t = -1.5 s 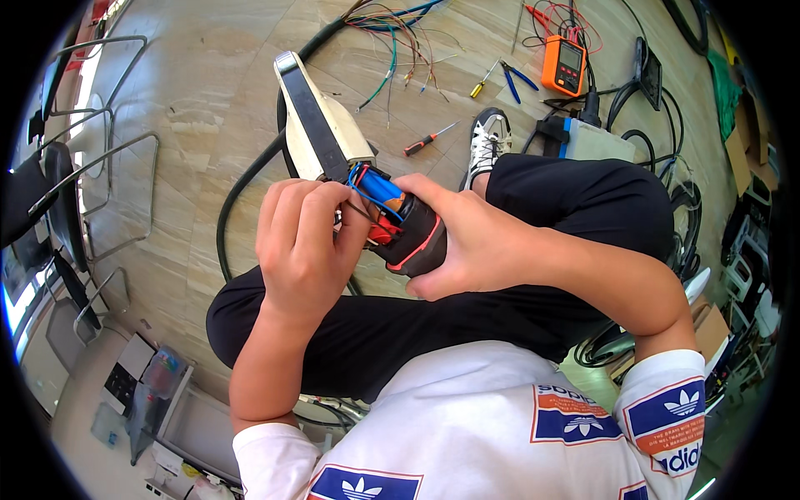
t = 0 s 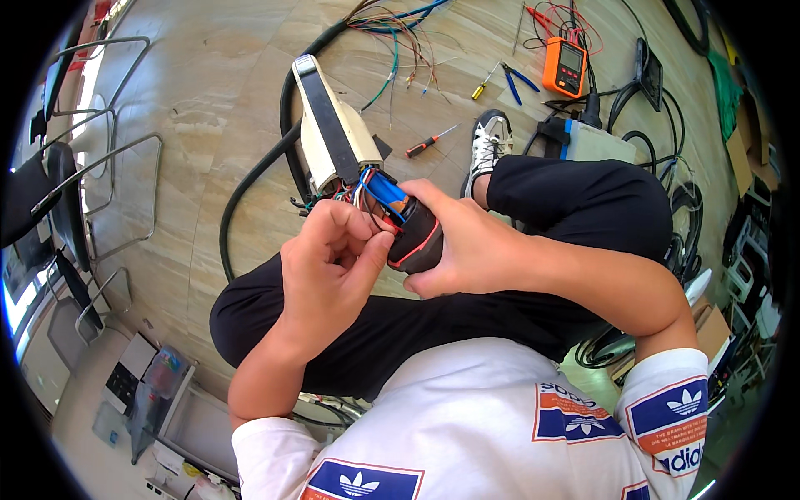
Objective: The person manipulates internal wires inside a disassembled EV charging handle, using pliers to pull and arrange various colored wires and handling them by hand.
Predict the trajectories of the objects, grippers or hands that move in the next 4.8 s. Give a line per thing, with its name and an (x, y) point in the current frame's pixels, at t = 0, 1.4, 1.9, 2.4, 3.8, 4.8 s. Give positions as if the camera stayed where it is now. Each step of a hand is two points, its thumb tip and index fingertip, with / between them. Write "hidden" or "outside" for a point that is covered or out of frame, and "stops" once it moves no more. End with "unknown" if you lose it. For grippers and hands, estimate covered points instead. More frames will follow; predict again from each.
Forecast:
left hand: (387, 235)/(364, 233) (393, 249)/(401, 232) (391, 260)/(399, 242) (366, 244)/(354, 235) (395, 255)/(389, 202) (404, 276)/(407, 234)

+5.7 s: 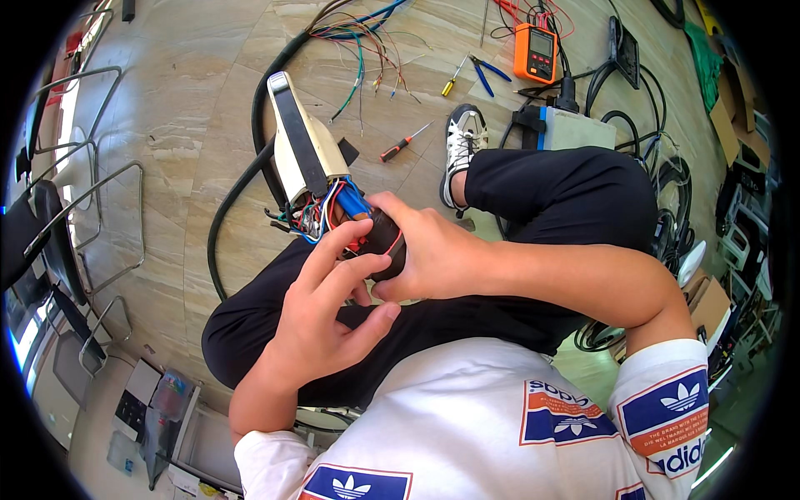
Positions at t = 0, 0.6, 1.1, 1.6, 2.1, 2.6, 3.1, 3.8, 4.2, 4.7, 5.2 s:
black charging connector with red seal: (384, 245) (382, 246) (384, 237) (394, 267) (406, 260) (397, 253) (397, 266) (409, 293) (405, 298) (407, 296) (408, 292)
white EV charging handle housing: (301, 142) (304, 140) (312, 129) (326, 124) (336, 120) (345, 120) (354, 127) (368, 151) stops
bundle of colored internal wires: (324, 211) (324, 207) (336, 195) (352, 187) (362, 184) (370, 180) (371, 194) (388, 223) stops
left hand: (388, 307)/(382, 262) (371, 308)/(367, 275) (387, 299)/(391, 275) (391, 301)/(391, 225) (411, 305)/(411, 239) (336, 237)/(329, 203) (375, 277)/(355, 258) (374, 281)/(366, 270) (352, 228)/(347, 217) (351, 254)/(347, 251) (346, 246)/(341, 243)
right hand: (384, 295)/(369, 207) (383, 291)/(371, 209) (371, 291)/(366, 208) (394, 215)/(367, 214) (399, 192)/(370, 222) (406, 196)/(363, 224) (398, 207)/(358, 241) (410, 248)/(380, 249) (410, 260)/(380, 254) (415, 248)/(385, 255) (417, 244)/(384, 254)

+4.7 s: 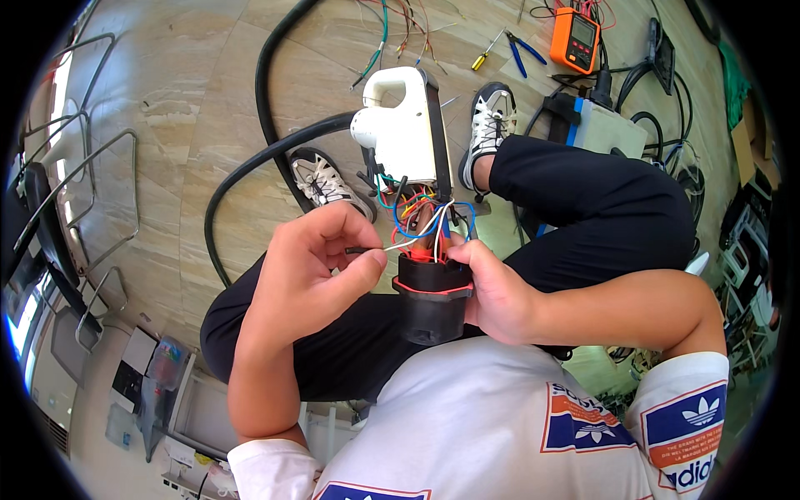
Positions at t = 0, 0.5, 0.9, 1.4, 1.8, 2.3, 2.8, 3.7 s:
black charging connector with red seal: (432, 297) (435, 294) (435, 293) (435, 295) (433, 294) (427, 297) (425, 296) (382, 311)
bundle of colored internal wires: (418, 216) (418, 214) (418, 213) (418, 212) (418, 208) (422, 215) (419, 213) (405, 201)
left hand: (379, 258)/(374, 252) (371, 244)/(365, 239) (393, 216)/(370, 175) (376, 213)/(364, 194) (360, 205)/(345, 189) (373, 244)/(360, 238) (385, 235)/(369, 208) (393, 228)/(375, 192)
right hand: (446, 248)/(409, 249) (449, 244)/(408, 248) (448, 244)/(410, 249) (446, 245)/(404, 243) (448, 246)/(407, 248) (440, 247)/(405, 239) (440, 239)/(397, 250) (407, 246)/(372, 252)

